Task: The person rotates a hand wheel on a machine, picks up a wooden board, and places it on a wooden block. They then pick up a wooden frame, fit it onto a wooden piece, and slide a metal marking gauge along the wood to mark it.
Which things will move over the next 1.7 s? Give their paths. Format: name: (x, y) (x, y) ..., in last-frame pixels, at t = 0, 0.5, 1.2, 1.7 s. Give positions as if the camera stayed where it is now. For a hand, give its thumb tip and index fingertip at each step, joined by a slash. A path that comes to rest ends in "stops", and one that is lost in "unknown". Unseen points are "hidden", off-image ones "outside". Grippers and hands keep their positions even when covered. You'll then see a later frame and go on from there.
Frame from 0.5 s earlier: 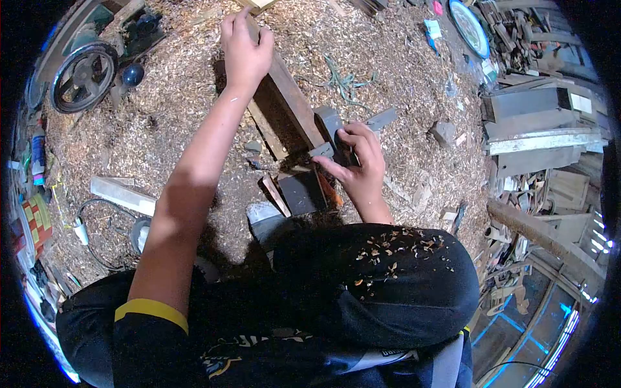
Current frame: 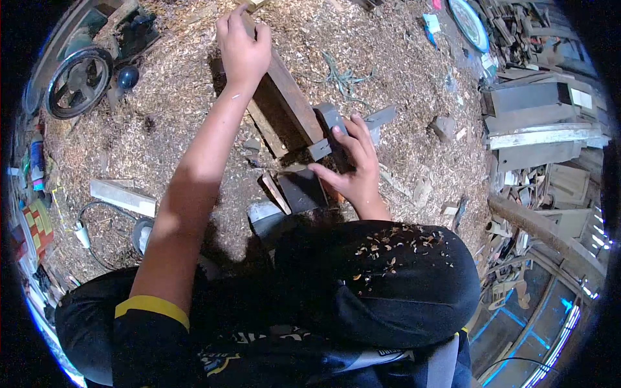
grey marking gauge: (339, 137) (337, 136) (328, 121) (323, 114)
right hand: (312, 167)/(332, 129) (310, 162)/(335, 131) (303, 151)/(326, 118) (299, 140)/(322, 110)

